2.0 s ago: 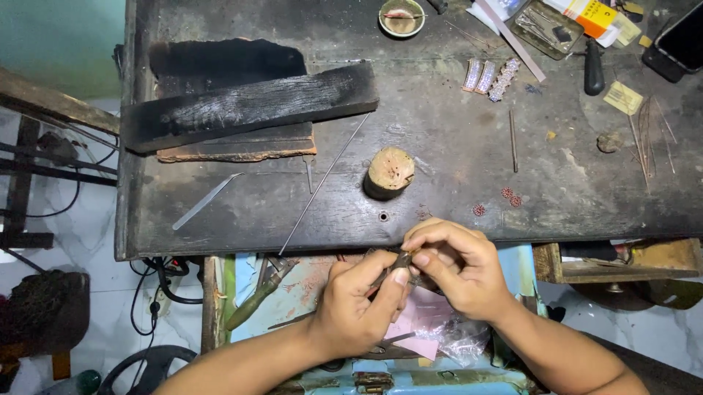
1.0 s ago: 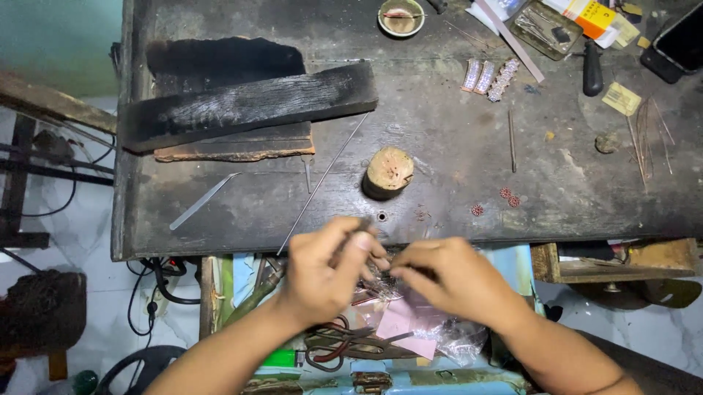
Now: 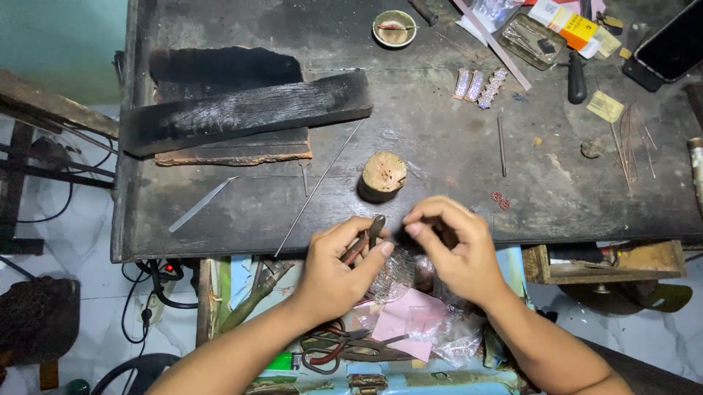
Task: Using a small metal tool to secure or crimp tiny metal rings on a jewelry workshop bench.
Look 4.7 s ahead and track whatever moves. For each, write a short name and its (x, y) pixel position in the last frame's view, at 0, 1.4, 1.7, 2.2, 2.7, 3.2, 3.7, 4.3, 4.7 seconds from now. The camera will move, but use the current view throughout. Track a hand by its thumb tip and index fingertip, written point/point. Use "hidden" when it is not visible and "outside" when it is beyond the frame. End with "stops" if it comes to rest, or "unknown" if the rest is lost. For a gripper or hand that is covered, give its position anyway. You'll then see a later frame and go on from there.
small metal pliers with red handles: (361, 244) (366, 252) (379, 265) (382, 273) (383, 276) (386, 278) (383, 277) (382, 276) (381, 272)
tiny metal ring: (404, 225) (395, 251) (409, 244) (411, 254) (412, 257) (412, 261) (407, 257) (399, 253) (394, 247)
left hand: (384, 245)/(386, 237) (391, 254)/(389, 258) (397, 265)/(398, 278) (401, 274)/(406, 282) (400, 276)/(403, 287) (401, 279)/(400, 291) (398, 276)/(391, 288) (395, 272)/(392, 293) (393, 268)/(391, 289)
right hand: (411, 223)/(406, 221) (401, 249)/(400, 251) (422, 238)/(421, 241) (415, 248)/(415, 252) (415, 252)/(418, 255) (414, 253)/(417, 258) (413, 256)/(409, 254) (408, 254)/(405, 251) (404, 256)/(402, 249)

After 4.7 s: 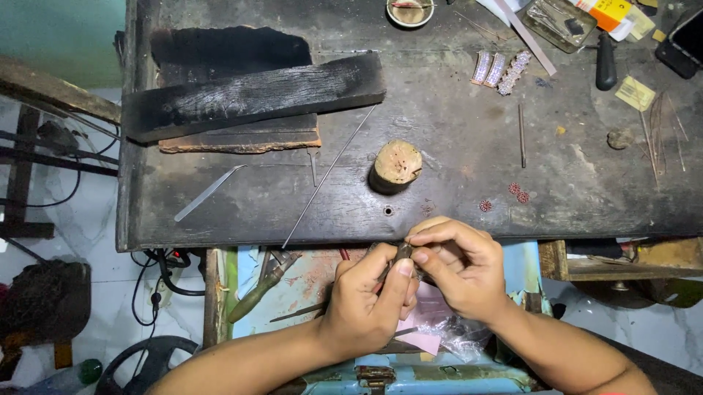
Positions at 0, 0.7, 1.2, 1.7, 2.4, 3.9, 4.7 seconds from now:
small metal pliers with red handles: (393, 269) (390, 271) (385, 250) (394, 264) (341, 208) (378, 249) (373, 246)
tiny metal ring: (408, 242) (400, 243) (396, 223) (416, 238) hidden hidden hidden
left hand: (406, 265)/(404, 286) (403, 270)/(408, 281) (398, 247)/(406, 264) (409, 261)/(405, 265) (337, 191)/(353, 200) (400, 246)/(400, 240) (404, 252)/(398, 260)
right hand: (417, 252)/(415, 244) (413, 268)/(409, 255) (410, 250)/(402, 234) (427, 238)/(417, 229) (451, 212)/(446, 205) (410, 242)/(412, 230) (416, 246)/(413, 249)

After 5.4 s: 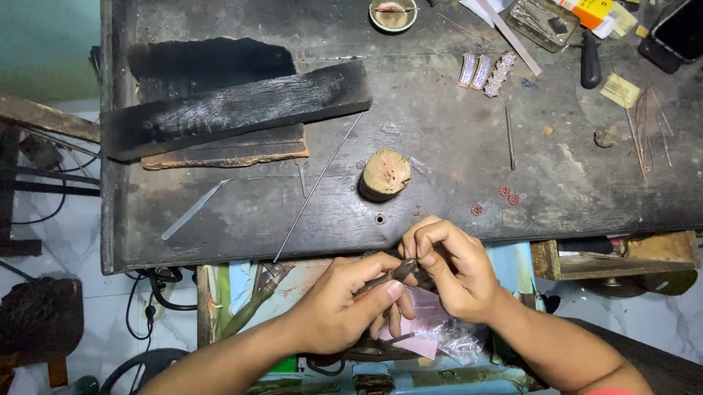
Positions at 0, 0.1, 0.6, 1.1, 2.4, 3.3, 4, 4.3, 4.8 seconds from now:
tiny metal ring: (416, 260) (416, 260) (417, 263) (416, 267) (412, 263) (414, 263) (414, 263) (407, 260) (402, 253)
left hand: (400, 288)/(413, 284) (401, 287)/(414, 286) (400, 287)/(411, 290) (399, 290)/(403, 302) (405, 290)/(410, 300) (408, 292)/(417, 295) (407, 291)/(406, 305) (403, 286)/(405, 304) (401, 284)/(410, 285)
right hand: (426, 251)/(424, 258) (425, 252)/(424, 259) (425, 256)/(423, 263) (426, 260)/(421, 267) (421, 259)/(417, 260) (424, 257)/(420, 263) (423, 258)/(418, 263) (418, 266)/(408, 253) (415, 273)/(408, 242)

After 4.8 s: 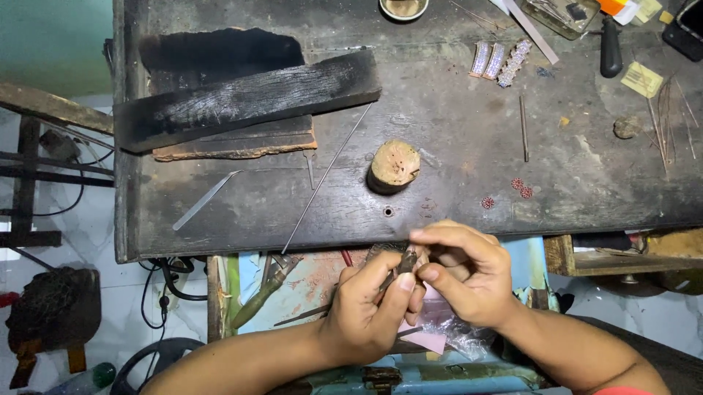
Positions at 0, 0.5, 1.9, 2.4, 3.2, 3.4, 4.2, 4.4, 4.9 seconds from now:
small metal pliers with red handles: (397, 275) (343, 225) (370, 247) (374, 249) (374, 252) (384, 264) (392, 274) stops
tiny metal ring: hidden hidden (408, 237) (402, 250) (405, 255) (421, 245) (422, 254) (422, 256) (424, 261)
left hand: (409, 278)/(419, 280) (354, 223)/(369, 222) (397, 251)/(394, 245) (398, 254)/(399, 249) (399, 259)/(399, 262) (401, 269)/(413, 270) (408, 278)/(417, 279) (407, 276)/(413, 285) (410, 280)/(409, 297)
right hand: (424, 268)/(417, 237) (419, 266)/(411, 267) (416, 236)/(415, 232) (405, 252)/(404, 250) (411, 254)/(407, 253) (432, 241)/(428, 249) (431, 245)/(428, 254) (430, 248)/(426, 255) (432, 252)/(428, 259)

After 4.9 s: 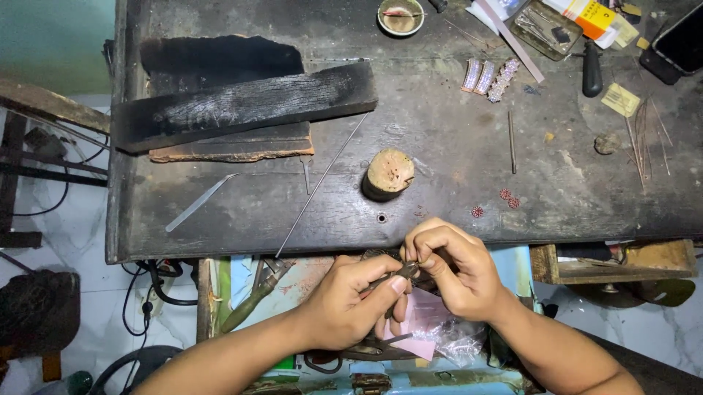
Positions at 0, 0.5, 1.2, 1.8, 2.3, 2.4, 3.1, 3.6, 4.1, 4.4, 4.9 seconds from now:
small metal pliers with red handles: (389, 280) (387, 280) (388, 278) (389, 284) (388, 282) (388, 281) (352, 237) (361, 242) (368, 246) (365, 251) (366, 252)
tiny metal ring: (418, 263) (415, 262) (407, 257) (407, 262) (405, 259) (405, 258) hidden hidden hidden hidden hidden
tiny metal ring: hidden hidden hidden hidden hidden hidden hidden hidden (400, 231) (395, 246) (396, 252)
left hand: (405, 282)/(404, 298) (400, 279)/(394, 299) (398, 276)/(396, 299) (401, 283)/(396, 306) (402, 281)/(397, 299) (400, 279)/(397, 297) (364, 233)/(376, 242) (372, 239)/(383, 253) (386, 251)/(391, 248) (386, 250)/(392, 249) (387, 255)/(395, 256)
right hand: (426, 255)/(422, 262) (421, 255)/(419, 258) (417, 255)/(411, 253) (412, 268)/(406, 260) (412, 264)/(407, 258) (412, 264)/(406, 256) (417, 253)/(407, 247) (428, 224)/(419, 213) (408, 233)/(404, 230) (398, 242)/(399, 244) (396, 246)/(398, 248)

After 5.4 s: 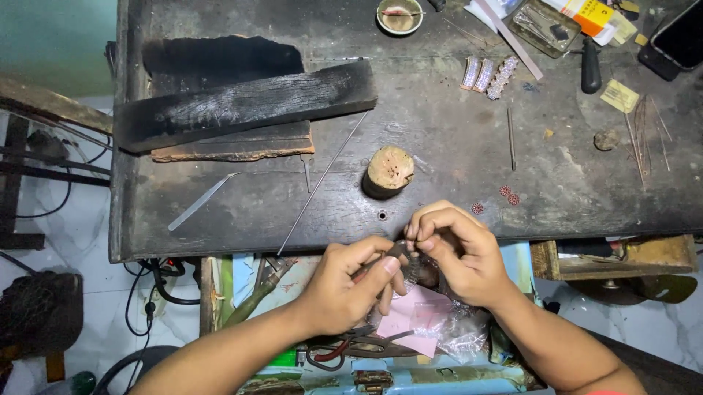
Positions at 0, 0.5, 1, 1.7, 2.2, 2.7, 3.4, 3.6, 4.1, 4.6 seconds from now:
small metal pliers with red handles: (379, 261) (383, 270) (384, 272) (385, 275) (388, 276) (388, 278) (389, 279) (389, 279) (385, 272) (387, 267)
tiny metal ring: (412, 241) (413, 252) (413, 253) (414, 257) (413, 256) (414, 259) (411, 259) (410, 258) (400, 247) (399, 243)
left hand: (396, 262)/(406, 266) (402, 272)/(410, 275) (402, 272)/(408, 280) (403, 275)/(409, 284) (402, 276)/(410, 286) (403, 280)/(405, 292) (403, 279)/(401, 300) (402, 277)/(398, 301) (396, 266)/(394, 291) (396, 265)/(406, 280)
right hand: (422, 235)/(422, 241) (419, 245)/(418, 250) (418, 249)/(417, 252) (417, 252)/(417, 255) (421, 251)/(415, 251) (421, 255)/(420, 258) (422, 255)/(416, 255) (419, 254)/(412, 254) (410, 251)/(405, 245) (406, 263)/(400, 253)

